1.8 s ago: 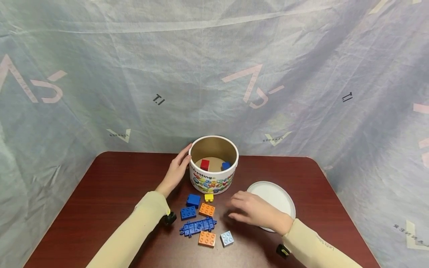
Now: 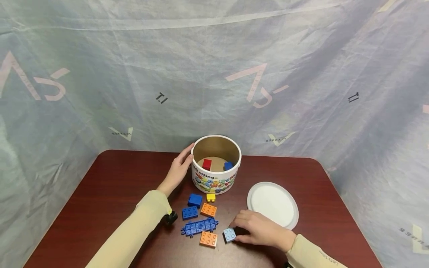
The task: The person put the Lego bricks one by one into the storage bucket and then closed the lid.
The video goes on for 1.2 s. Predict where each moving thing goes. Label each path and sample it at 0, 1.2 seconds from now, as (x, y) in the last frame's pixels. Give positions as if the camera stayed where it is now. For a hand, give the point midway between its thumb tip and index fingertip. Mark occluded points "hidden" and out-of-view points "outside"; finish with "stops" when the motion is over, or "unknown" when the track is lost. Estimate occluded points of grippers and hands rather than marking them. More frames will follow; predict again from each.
light blue square brick: (229, 235) (236, 173)
right hand: (232, 236) (240, 176)

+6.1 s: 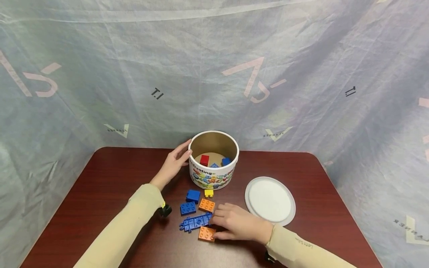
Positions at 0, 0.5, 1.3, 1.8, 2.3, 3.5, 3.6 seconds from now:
orange rectangular brick: (206, 234) (207, 234) (211, 235) (216, 232) (224, 215) (228, 154) (228, 151)
right hand: (211, 232) (208, 237) (213, 237) (219, 232) (228, 216) (233, 156) (232, 154)

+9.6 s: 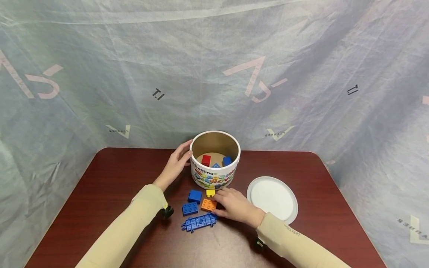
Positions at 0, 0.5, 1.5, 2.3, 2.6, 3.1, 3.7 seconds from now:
orange rectangular brick: (208, 205) (213, 205) (225, 195) (229, 176) (228, 165) (228, 152) (227, 156)
right hand: (212, 208) (216, 206) (229, 197) (233, 177) (233, 166) (233, 153) (231, 156)

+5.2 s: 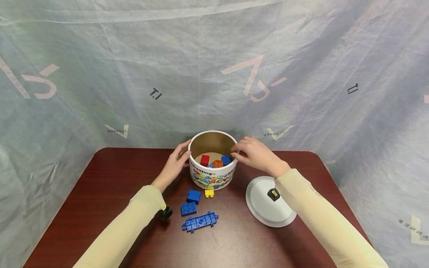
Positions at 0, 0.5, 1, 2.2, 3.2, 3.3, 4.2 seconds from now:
long blue chassis piece: (200, 222) (200, 222) (200, 222) (200, 221) (201, 221) (202, 221) (216, 218)
right hand: (232, 154) (233, 162) (227, 183) (214, 216) (208, 220) (209, 221) (223, 219)

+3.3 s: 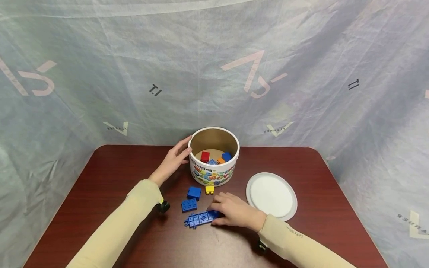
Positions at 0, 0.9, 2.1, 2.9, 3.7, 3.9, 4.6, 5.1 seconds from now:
long blue chassis piece: (203, 218) (217, 215) (224, 173) (222, 150) (217, 143) (215, 145) (215, 152) (218, 155)
right hand: (210, 218) (224, 215) (234, 176) (231, 153) (222, 146) (220, 148) (218, 149) (222, 146)

